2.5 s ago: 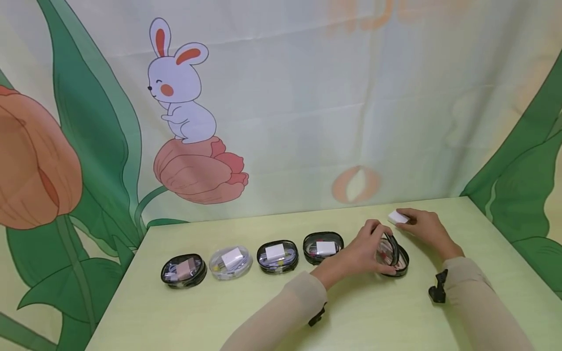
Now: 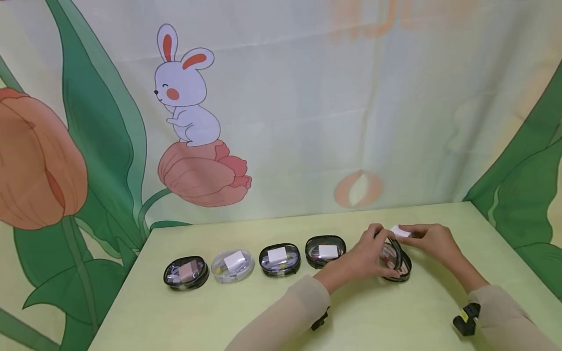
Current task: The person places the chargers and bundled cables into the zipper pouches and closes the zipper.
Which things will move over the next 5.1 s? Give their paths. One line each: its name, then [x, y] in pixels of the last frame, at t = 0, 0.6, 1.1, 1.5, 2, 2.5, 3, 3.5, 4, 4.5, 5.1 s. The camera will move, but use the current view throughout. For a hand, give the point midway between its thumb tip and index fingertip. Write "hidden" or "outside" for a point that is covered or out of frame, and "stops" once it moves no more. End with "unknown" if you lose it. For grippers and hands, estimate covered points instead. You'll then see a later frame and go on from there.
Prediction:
white charger: [400, 232] [393, 244] [387, 255] hidden hidden hidden hidden hidden hidden hidden hidden
left hand: [378, 247] [377, 246] [377, 245] [383, 254] [371, 255] [365, 258] [365, 259] [367, 261] [378, 260] [382, 257] [375, 259]
right hand: [380, 226] [374, 240] [374, 246] [390, 245] [392, 242] [385, 247] [386, 247] [386, 246] [385, 246] [397, 261] [395, 257]

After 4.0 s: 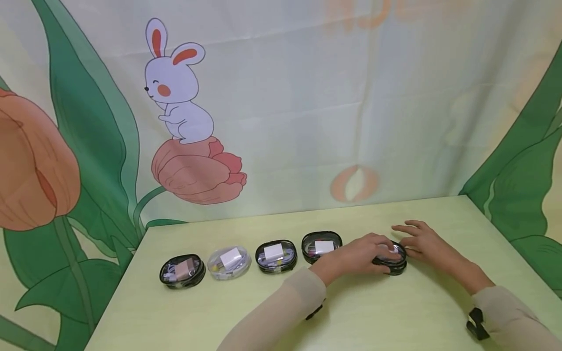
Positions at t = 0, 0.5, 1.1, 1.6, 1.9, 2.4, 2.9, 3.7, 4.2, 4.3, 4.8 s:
clear oval pouch with black zipper trim: [388, 257] [390, 257] [386, 255] [383, 254] [379, 254] stops
left hand: [374, 256] [378, 253] [371, 254] [371, 253] [367, 253] [368, 251] [369, 250] [364, 250] [364, 250] [365, 250] [364, 244]
right hand: [381, 242] [393, 256] [391, 252] [385, 254] [382, 248] [379, 260] [377, 261] [379, 249] [379, 260] [380, 262] [381, 249]

